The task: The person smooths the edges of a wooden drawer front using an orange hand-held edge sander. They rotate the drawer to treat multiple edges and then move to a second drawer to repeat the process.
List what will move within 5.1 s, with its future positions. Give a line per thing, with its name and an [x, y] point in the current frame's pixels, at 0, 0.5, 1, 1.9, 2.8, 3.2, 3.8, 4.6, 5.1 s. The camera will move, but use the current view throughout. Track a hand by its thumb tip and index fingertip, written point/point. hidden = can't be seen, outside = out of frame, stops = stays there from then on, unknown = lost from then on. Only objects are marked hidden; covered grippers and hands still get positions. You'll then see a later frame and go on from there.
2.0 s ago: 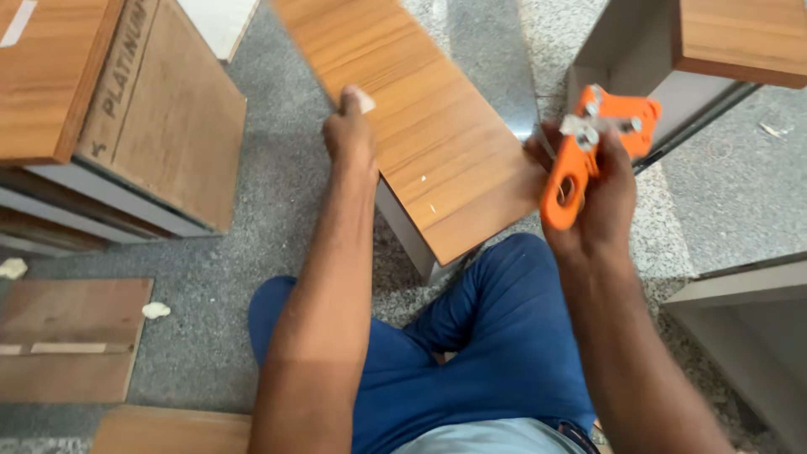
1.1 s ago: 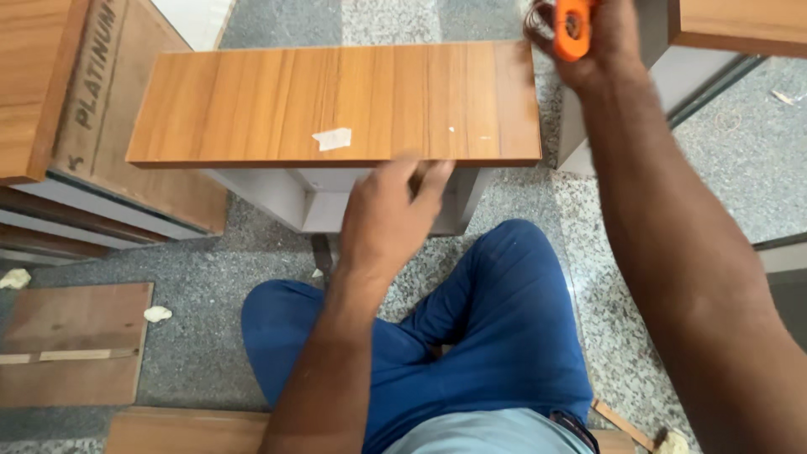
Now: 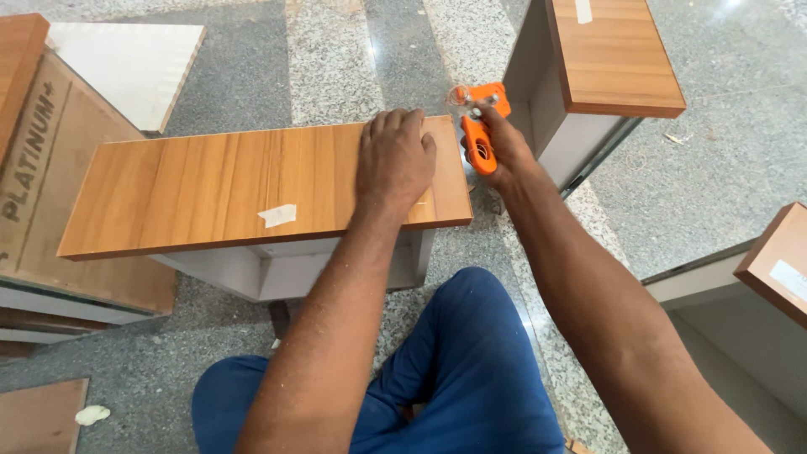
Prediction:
drawer with wood-grain front: [271, 202] [275, 201] [270, 201] [254, 199] [255, 201] [257, 202] [255, 200] [256, 203] [262, 201]
orange hand-held edge sander: [480, 119] [466, 106] [457, 102] [472, 110] [473, 113] [483, 159] [492, 185] [493, 212] [487, 236]
left hand: [430, 136]/[418, 113] [430, 137]/[418, 119] [438, 135]/[411, 113] [433, 127]/[404, 111] [432, 123]/[403, 111] [432, 125]/[399, 110] [432, 125]/[401, 111] [430, 126]/[399, 108] [430, 124]/[398, 103]
right hand: [481, 102]/[473, 115] [461, 89]/[458, 108] [452, 91]/[450, 107] [463, 100]/[464, 102] [466, 107]/[466, 113] [475, 154]/[478, 155] [484, 178]/[487, 173] [487, 204]/[492, 196] [486, 229]/[470, 223]

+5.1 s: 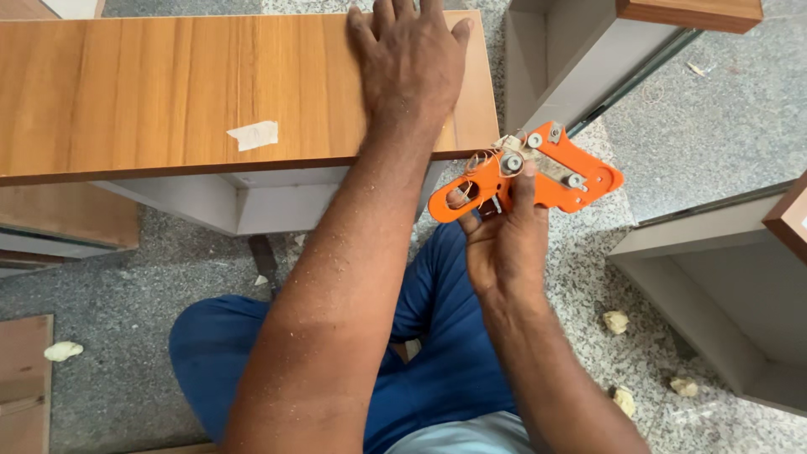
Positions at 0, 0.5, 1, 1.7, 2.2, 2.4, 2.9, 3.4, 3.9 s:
drawer with wood-grain front: [246, 113] [248, 107] [252, 110] [289, 109] [317, 86] [348, 88] [383, 122] [356, 124] [343, 116]
orange hand-held edge sander: [532, 174] [523, 171] [648, 165] [584, 122] outside outside outside outside outside
left hand: [467, 20]/outside [467, 12]/outside [514, 101]/[503, 48] [45, 58]/[1, 69] [65, 104]/[65, 124] [132, 168]/[115, 158] [349, 299]/[242, 277] [398, 350]/[305, 342] [365, 250]/[307, 183]
right hand: [534, 164]/[510, 156] [514, 168]/[486, 154] [655, 161]/[617, 145] [610, 121]/[568, 91] outside outside outside outside outside

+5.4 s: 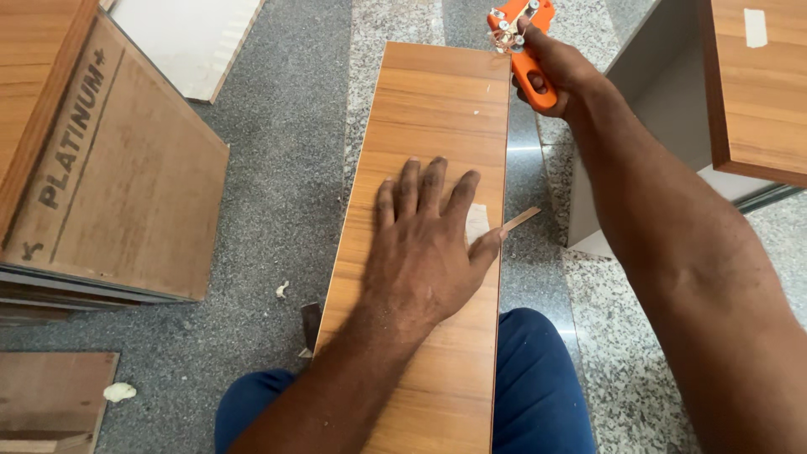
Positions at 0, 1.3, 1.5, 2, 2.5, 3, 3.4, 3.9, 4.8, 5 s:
orange hand-held edge sander: [525, 40] [527, 34] [525, 33] [535, 36] [538, 45] [542, 56] [541, 72] [542, 124] [547, 227] [550, 247]
left hand: [502, 230]/[467, 168] [502, 230]/[467, 161] [503, 231]/[469, 161] [504, 229]/[469, 164] [502, 225]/[478, 160] [503, 222]/[481, 159] [499, 221]/[481, 160] [484, 207]/[467, 141] [477, 197]/[453, 126] [480, 194]/[457, 124]
right hand: [525, 19]/[512, 51] [526, 14]/[523, 54] [528, 14]/[518, 51] [535, 23]/[527, 53] [537, 29]/[526, 41] [539, 39]/[526, 50] [539, 59]/[527, 71] [537, 111]/[523, 122] [540, 220]/[522, 226] [540, 241]/[522, 244]

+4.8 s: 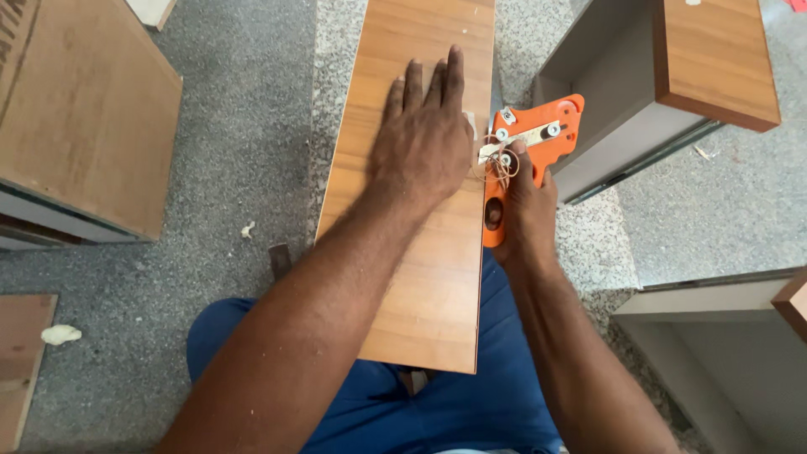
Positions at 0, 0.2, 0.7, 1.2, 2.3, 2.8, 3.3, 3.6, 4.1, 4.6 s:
drawer with wood-grain front: [410, 158] [410, 161] [410, 165] [414, 170] [422, 154] [371, 100] [394, 102] [384, 101] [396, 110] [396, 112]
orange hand-held edge sander: [526, 149] [528, 164] [527, 226] [526, 275] [531, 263] [512, 148] [533, 160] [532, 169] [549, 195] [563, 240]
left hand: [466, 120]/[448, 50] [468, 117]/[451, 47] [466, 117]/[458, 48] [471, 110]/[461, 62] [363, 93]/[353, 126] [295, 68]/[301, 109] [426, 122]/[385, 57] [480, 136]/[481, 102] [491, 125]/[482, 121] [492, 121]/[484, 119]
right hand: [521, 140]/[503, 151] [521, 156]/[503, 165] [518, 216]/[500, 221] [518, 267]/[502, 275] [534, 259]/[512, 262] [511, 138]/[496, 154] [527, 151]/[509, 167] [527, 162]/[514, 180] [545, 187]/[530, 205] [565, 226]/[542, 228]

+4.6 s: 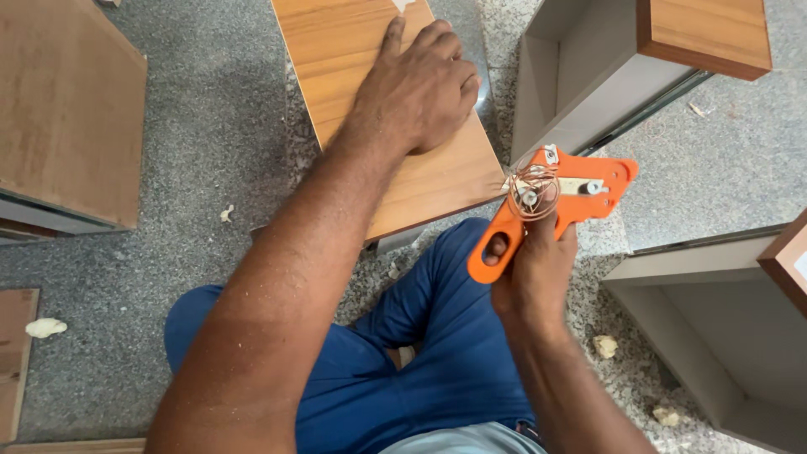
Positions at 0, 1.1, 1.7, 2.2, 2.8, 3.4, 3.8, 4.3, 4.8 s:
drawer with wood-grain front: [372, 76] [326, 97] [327, 101] [323, 84] [333, 69] [330, 64] [314, 64] [303, 63] [302, 61]
orange hand-held edge sander: [552, 202] [562, 111] [575, 79] [557, 44] [550, 13] [549, 8] [557, 15] [562, 29] [568, 93]
left hand: [474, 79]/[467, 78] [277, 112]/[292, 124] [346, 136]/[337, 151] [348, 115]/[331, 138] [495, 78]/[463, 59] [506, 73]/[482, 36] [504, 69]/[474, 35] [502, 69]/[471, 31] [500, 59]/[473, 28]
right hand: [552, 185]/[530, 190] [570, 94]/[538, 88] [590, 66]/[573, 58] [567, 26]/[542, 29] [558, 4]/[532, 21] outside/[537, 25] outside/[541, 20] [559, 16]/[547, 35] [565, 83]/[550, 99]

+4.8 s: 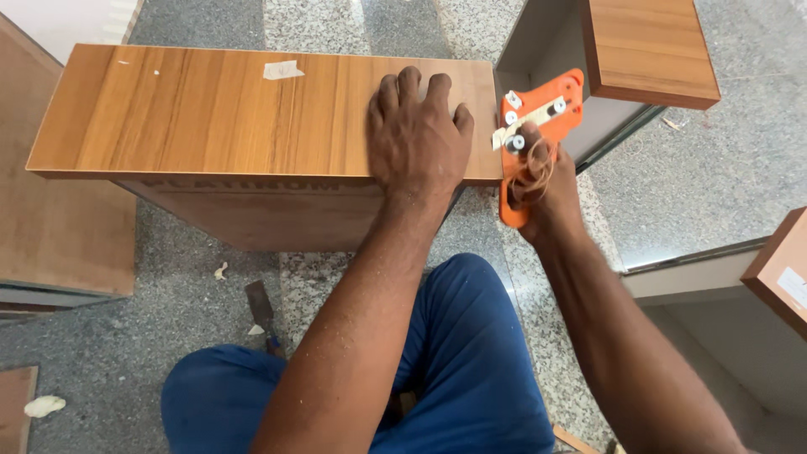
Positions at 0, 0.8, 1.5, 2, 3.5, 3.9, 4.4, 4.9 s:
drawer with wood-grain front: [275, 136] [273, 139] [280, 147] [305, 142] [305, 142] [305, 142] [278, 134] [276, 135]
orange hand-held edge sander: [536, 132] [529, 203] [475, 291] [533, 270] [597, 248] [581, 251] [530, 35] [532, 35]
left hand: [466, 109]/[438, 83] [460, 105]/[436, 82] [486, 132]/[455, 93] [494, 181]/[517, 152] [513, 279]/[500, 244] [551, 250]/[547, 228] [462, 94]/[429, 58] [461, 95]/[428, 58]
right hand: [531, 124]/[519, 139] [524, 195]/[503, 185] [465, 306]/[462, 290] [520, 272]/[510, 271] [588, 253]/[564, 236] [552, 253]/[541, 226] [514, 68]/[529, 61] [508, 57]/[505, 40]

